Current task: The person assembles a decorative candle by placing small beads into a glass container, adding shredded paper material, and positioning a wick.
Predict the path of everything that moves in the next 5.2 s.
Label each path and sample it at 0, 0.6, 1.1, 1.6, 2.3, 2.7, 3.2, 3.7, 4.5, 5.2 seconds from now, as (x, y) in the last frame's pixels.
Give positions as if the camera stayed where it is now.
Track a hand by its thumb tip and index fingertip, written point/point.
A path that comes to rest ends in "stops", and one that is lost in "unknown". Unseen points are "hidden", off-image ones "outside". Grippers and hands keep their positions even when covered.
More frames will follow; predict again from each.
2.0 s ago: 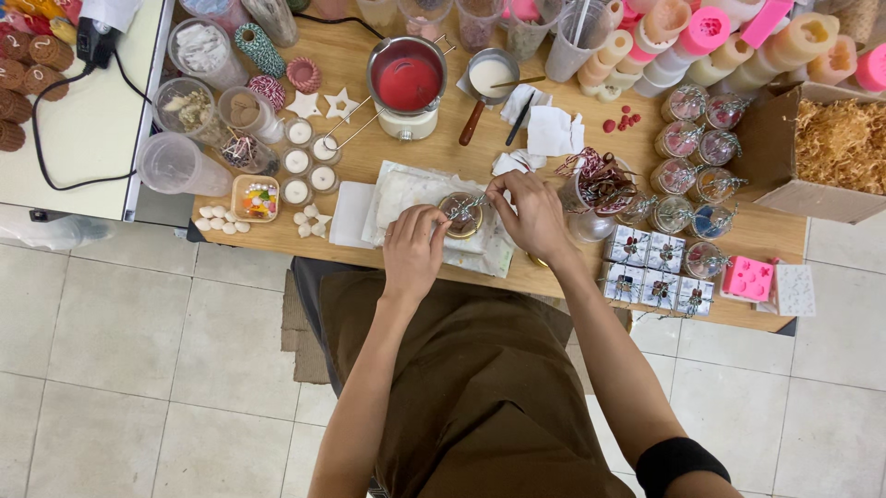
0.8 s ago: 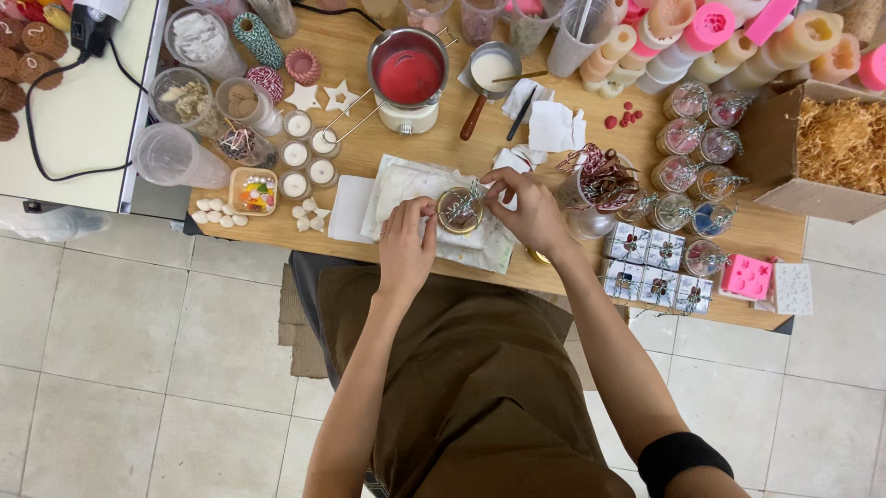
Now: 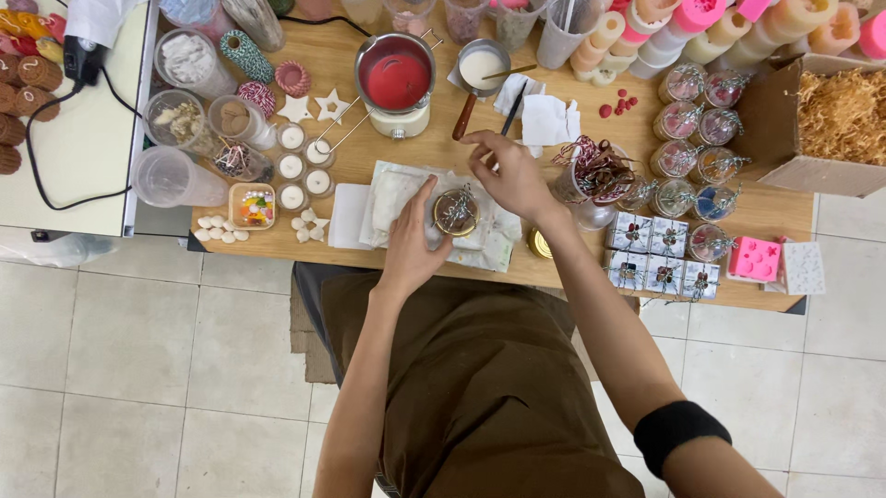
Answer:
gold-lidded jar with twine bow: (455, 212) (463, 218) (462, 221) (463, 223) (464, 224) (463, 223) (466, 224) (478, 237) (669, 143) (628, 136)
left hand: (448, 239)/(430, 179) (473, 266)/(420, 202) (444, 229)/(462, 190) (455, 227)/(459, 200) (456, 221)/(457, 200) (468, 249)/(443, 197) (471, 252)/(440, 195) (481, 263)/(448, 206) (516, 298)/(509, 244) (519, 284)/(514, 231)
right hand: (473, 163)/(465, 140) (476, 246)/(487, 198) (470, 241)/(475, 200) (472, 227)/(476, 202) (478, 225)/(478, 204) (491, 235)/(489, 218) (476, 256)/(489, 202) (476, 261)/(486, 204) (649, 166)/(682, 113) (624, 161)/(624, 109)

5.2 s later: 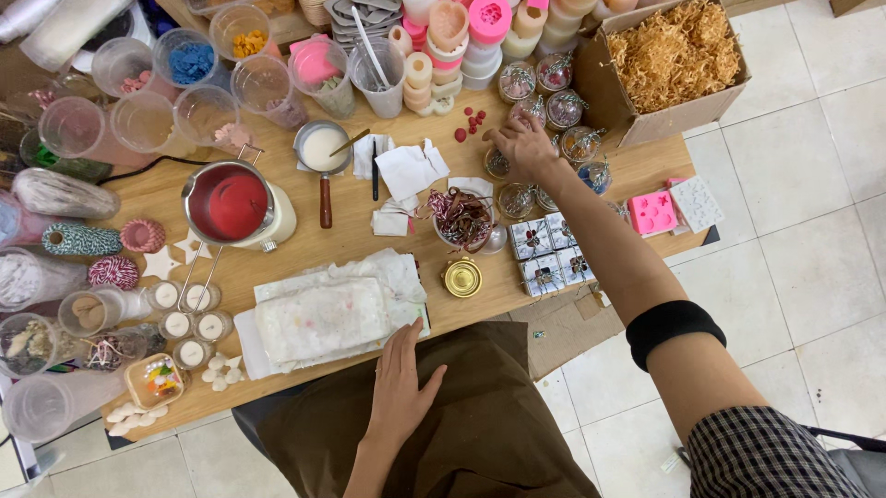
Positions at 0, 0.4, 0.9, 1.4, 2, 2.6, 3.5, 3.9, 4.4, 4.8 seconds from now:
gold-lidded jar with twine bow: (501, 160) (501, 163) (502, 169) (502, 169) (502, 169) (507, 163) (327, 345) (323, 337) (332, 327) (336, 322)
left hand: (442, 368)/(416, 320) (437, 368)/(413, 321) (435, 370)/(416, 332) (431, 383)/(416, 343) (426, 388)/(411, 349) (422, 383)/(405, 343) (304, 377)/(271, 356) (321, 353)/(293, 328) (323, 332)/(312, 317) (322, 326)/(315, 314)
right hand: (508, 183)/(488, 136) (506, 170)/(493, 124) (498, 253)/(500, 227) (449, 309)/(466, 255) (510, 189)/(522, 150) (505, 180)/(510, 123) (331, 336)/(275, 342) (352, 331)/(335, 302) (341, 323)/(333, 303) (341, 313)/(335, 299)

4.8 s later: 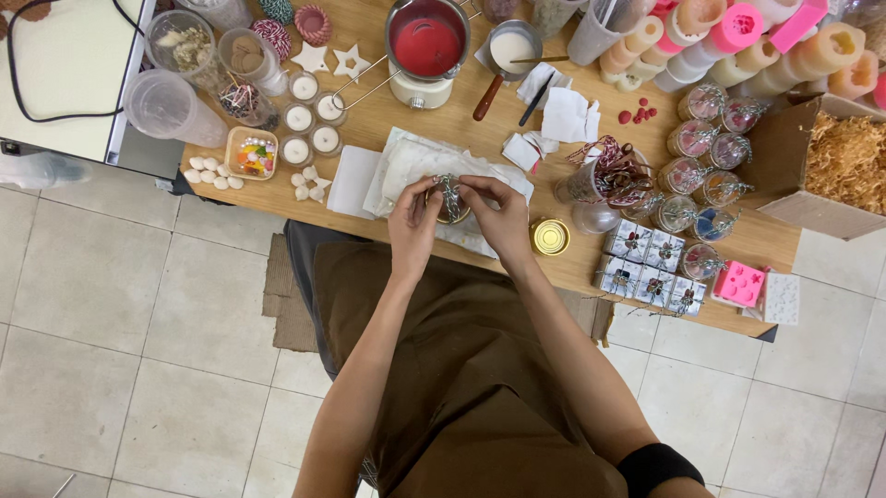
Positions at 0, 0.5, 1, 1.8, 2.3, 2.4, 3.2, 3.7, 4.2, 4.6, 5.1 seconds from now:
gold-lidded jar with twine bow: (448, 201) (446, 199) (446, 201) (496, 214) (504, 221) (485, 213) (450, 197) (451, 196) (598, 162) (690, 130) (636, 152)
left hand: (438, 195)/(436, 183) (443, 225)/(418, 171) (462, 226)/(420, 169) (491, 242)/(471, 171) (506, 257)/(490, 174) (487, 245)/(473, 164) (439, 224)/(419, 165) (447, 229)/(414, 162) (428, 224)/(393, 160) stops
right hand: (465, 191)/(463, 178) (480, 208)/(476, 189) (477, 206)/(478, 200) (491, 246)/(514, 183) (509, 262)/(550, 180) (503, 262)/(528, 184) (462, 226)/(469, 173) (454, 225)/(449, 172) (590, 201)/(614, 128) (676, 153)/(705, 107) (634, 169)/(648, 131)

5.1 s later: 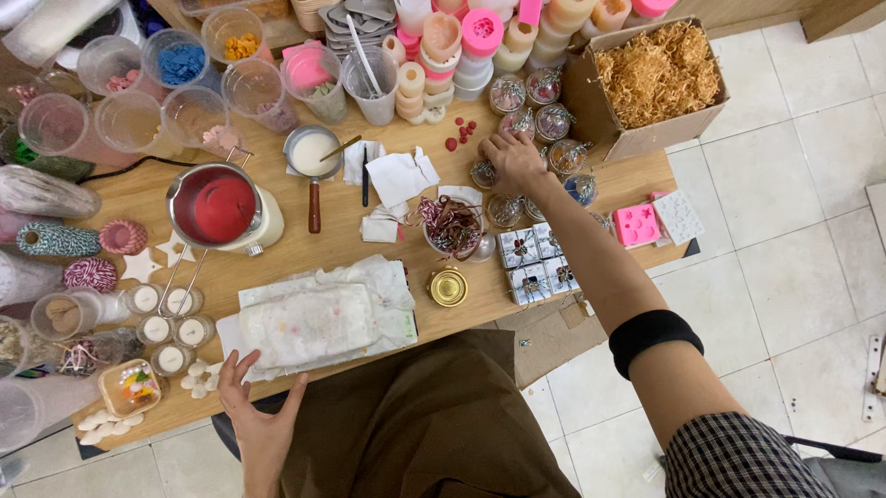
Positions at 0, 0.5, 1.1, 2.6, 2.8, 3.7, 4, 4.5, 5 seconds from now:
round gold lid: (447, 286) (447, 286) (447, 286) (438, 292) (444, 289) (314, 334) (297, 343) (296, 331) (296, 331)
left hand: (305, 379)/(231, 351) (303, 374)/(231, 347) (295, 376)/(230, 352) (297, 381)/(259, 363) (301, 390)/(262, 373) (300, 418)/(261, 401) (298, 411)/(259, 392) (302, 382)/(269, 354) (308, 354)/(281, 326)
right hand: (493, 188)/(485, 151) (491, 193)/(481, 149) (472, 178)/(475, 177) (439, 322)/(450, 281) (435, 313)/(452, 267) (344, 350)/(281, 337) (327, 358)/(257, 341) (608, 139)/(614, 122) (627, 125)/(638, 97)

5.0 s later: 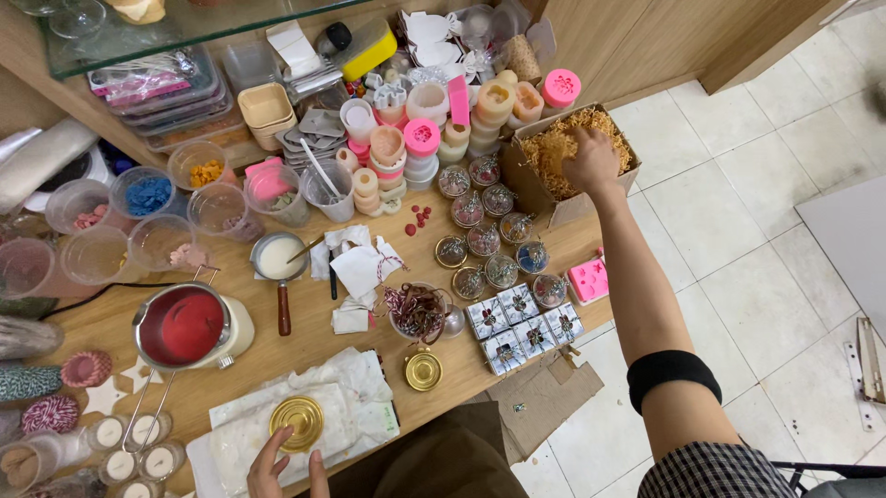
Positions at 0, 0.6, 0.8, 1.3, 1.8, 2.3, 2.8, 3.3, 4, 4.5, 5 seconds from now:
clump of shredded paper: hidden (613, 123) (651, 84) (409, 298) outside hidden hidden hidden hidden hidden outside
left hand: (312, 451)/(281, 429) (394, 385)/(366, 353) (375, 389)/(343, 360) (293, 439)/(296, 398) outside outside/(287, 471) outside outside outside outside/(330, 493) outside/(343, 475)
right hand: (566, 161)/(568, 136) (612, 122)/(620, 117) (666, 80)/(656, 74) (426, 286)/(398, 256) outside outside outside outside outside outside outside

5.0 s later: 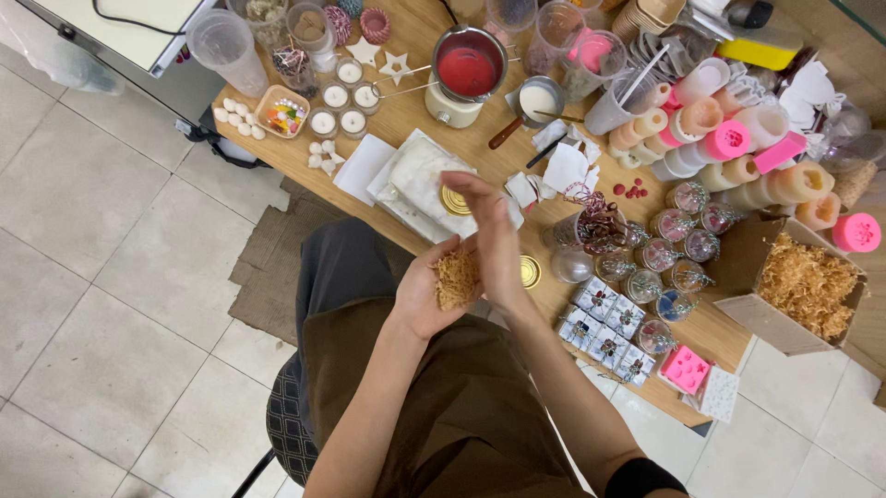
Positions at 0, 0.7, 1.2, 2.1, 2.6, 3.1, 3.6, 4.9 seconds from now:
clump of shredded paper: (455, 277) (484, 179) (457, 185) stops
left hand: (456, 237)/(492, 230) (406, 230)/(438, 226) (445, 243)/(443, 210) (462, 243)/(459, 198) (450, 237)/(458, 199) (444, 227)/(458, 199) (442, 228)/(456, 198) (427, 228)/(444, 190)
right hand: (491, 202)/(455, 181) (501, 179)/(500, 175) (469, 177)/(470, 161) (471, 201)/(474, 170) (480, 199)/(481, 163) (483, 200)/(484, 160) (480, 212)/(471, 179) (477, 208)/(480, 191)

